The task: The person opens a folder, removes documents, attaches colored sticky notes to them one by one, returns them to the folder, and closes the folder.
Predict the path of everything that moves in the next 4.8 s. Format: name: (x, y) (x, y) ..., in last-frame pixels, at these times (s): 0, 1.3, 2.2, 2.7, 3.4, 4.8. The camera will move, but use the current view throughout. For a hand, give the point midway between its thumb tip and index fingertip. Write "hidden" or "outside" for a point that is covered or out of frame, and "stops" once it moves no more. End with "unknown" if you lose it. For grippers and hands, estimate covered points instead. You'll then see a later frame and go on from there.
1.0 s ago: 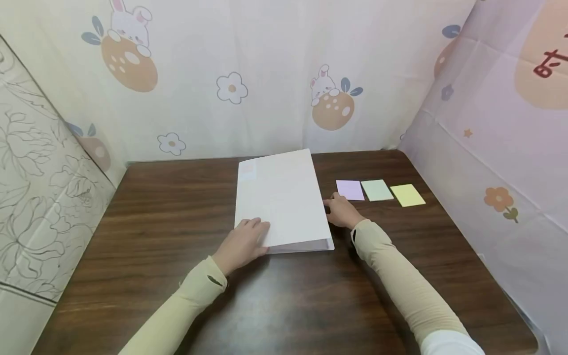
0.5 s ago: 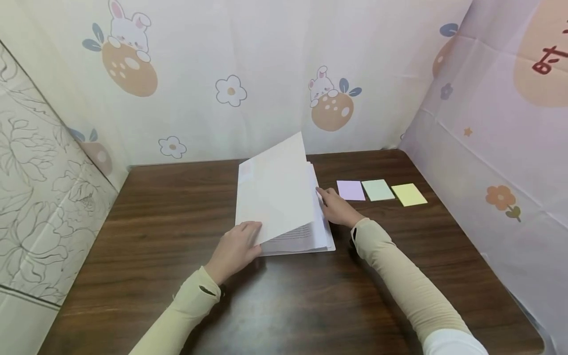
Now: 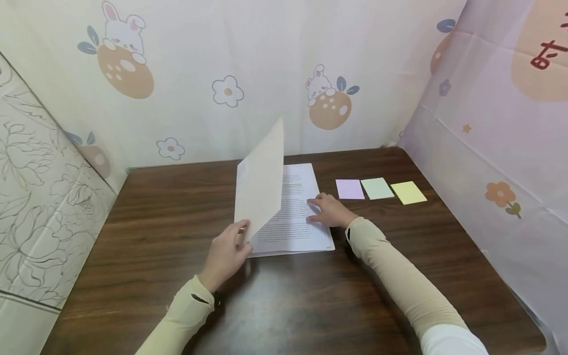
white folder: (268, 200) (229, 204) (234, 211) (235, 212) (235, 212) (230, 209)
left hand: (255, 234) (150, 211) (156, 244) (181, 254) (194, 229) (249, 199)

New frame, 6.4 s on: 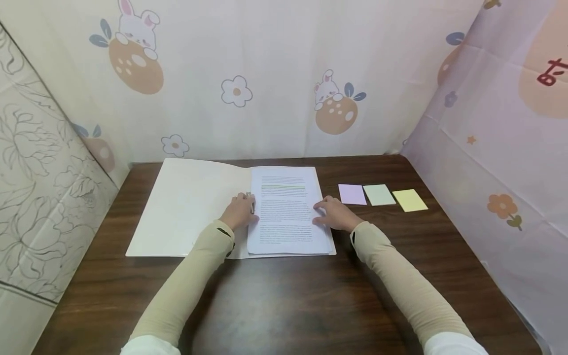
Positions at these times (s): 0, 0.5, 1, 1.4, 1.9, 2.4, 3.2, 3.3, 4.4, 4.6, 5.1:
purple sticky note pad: (352, 194) (352, 194) (352, 194) (350, 194) (349, 198) (349, 199) (350, 196) (350, 193) (320, 194) (315, 195) (304, 197)
left hand: (264, 208) (265, 209) (265, 211) (265, 211) (264, 208) (265, 208) (266, 205) (266, 207) (276, 204) (280, 202) (286, 200)
right hand: (322, 216) (337, 203) (359, 199) (358, 202) (361, 199) (361, 201) (369, 191) (368, 188) (339, 189) (334, 191) (324, 192)

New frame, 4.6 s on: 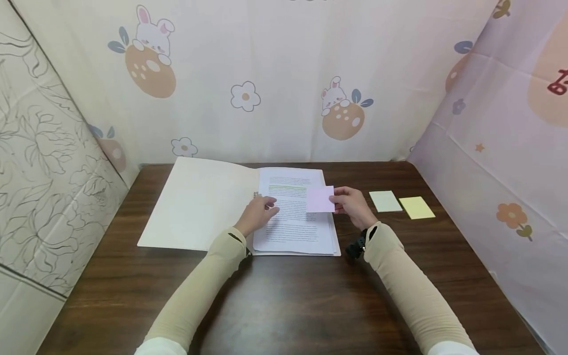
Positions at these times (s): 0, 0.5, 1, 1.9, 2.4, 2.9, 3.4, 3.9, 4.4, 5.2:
purple sticky note pad: (320, 199) (310, 201) (300, 206) (297, 209) (292, 210) (291, 213) (293, 219) (291, 223) (271, 211) (258, 215)
single purple sticky note: hidden hidden hidden hidden hidden hidden (297, 205) (301, 204) (343, 180) (333, 186)
left hand: (286, 205) (291, 203) (295, 204) (297, 206) (294, 206) (294, 203) (299, 211) (295, 216) (275, 209) (263, 204)
right hand: (340, 195) (329, 196) (321, 201) (311, 207) (298, 215) (302, 212) (306, 212) (311, 210) (347, 182) (342, 193)

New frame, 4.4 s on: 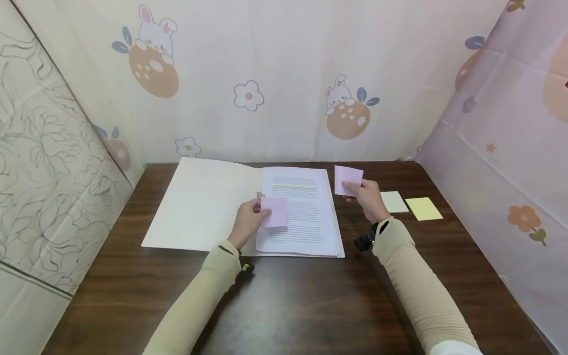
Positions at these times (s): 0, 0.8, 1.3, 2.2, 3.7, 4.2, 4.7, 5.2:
purple sticky note pad: (274, 212) (262, 216) (235, 236) (197, 278) (183, 288) stops
single purple sticky note: (348, 180) (337, 187) (335, 190) (334, 192) (333, 195) (332, 195) stops
left hand: (278, 210) (266, 205) (244, 221) (205, 266) (185, 274) (199, 254) (223, 233) (236, 224)
right hand: (351, 183) (346, 194) (346, 196) stops

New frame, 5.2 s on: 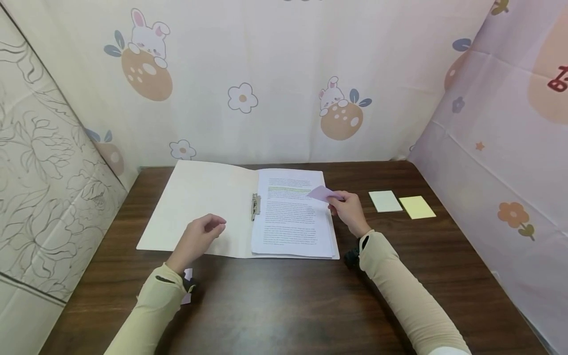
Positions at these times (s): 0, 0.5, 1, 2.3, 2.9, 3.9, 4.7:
single purple sticky note: (322, 194) (319, 195) (315, 196) (297, 209) (292, 214) (285, 215) (282, 204)
left hand: (231, 226) (243, 222) (253, 219) (286, 212) (294, 213) (285, 213) (280, 198)
right hand: (336, 197) (333, 197) (331, 199) (313, 212) (306, 216) (301, 216) (299, 204)

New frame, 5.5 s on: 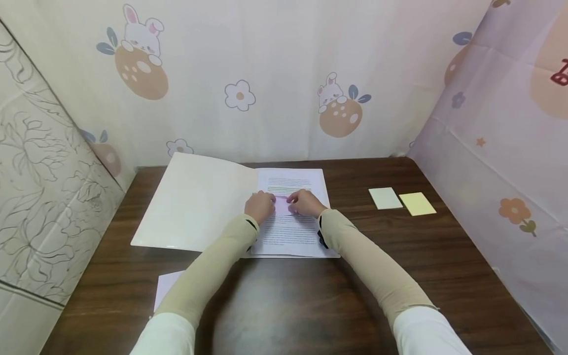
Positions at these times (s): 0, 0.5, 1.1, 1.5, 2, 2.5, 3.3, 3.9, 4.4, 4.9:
left hand: (281, 204) (283, 205) (285, 208) (286, 210) (286, 211) (282, 209) (282, 210) (283, 214) (270, 202) (263, 204)
right hand: (297, 206) (290, 208) (285, 203) (287, 202) (290, 203) (291, 204) (293, 204) (293, 204) stops

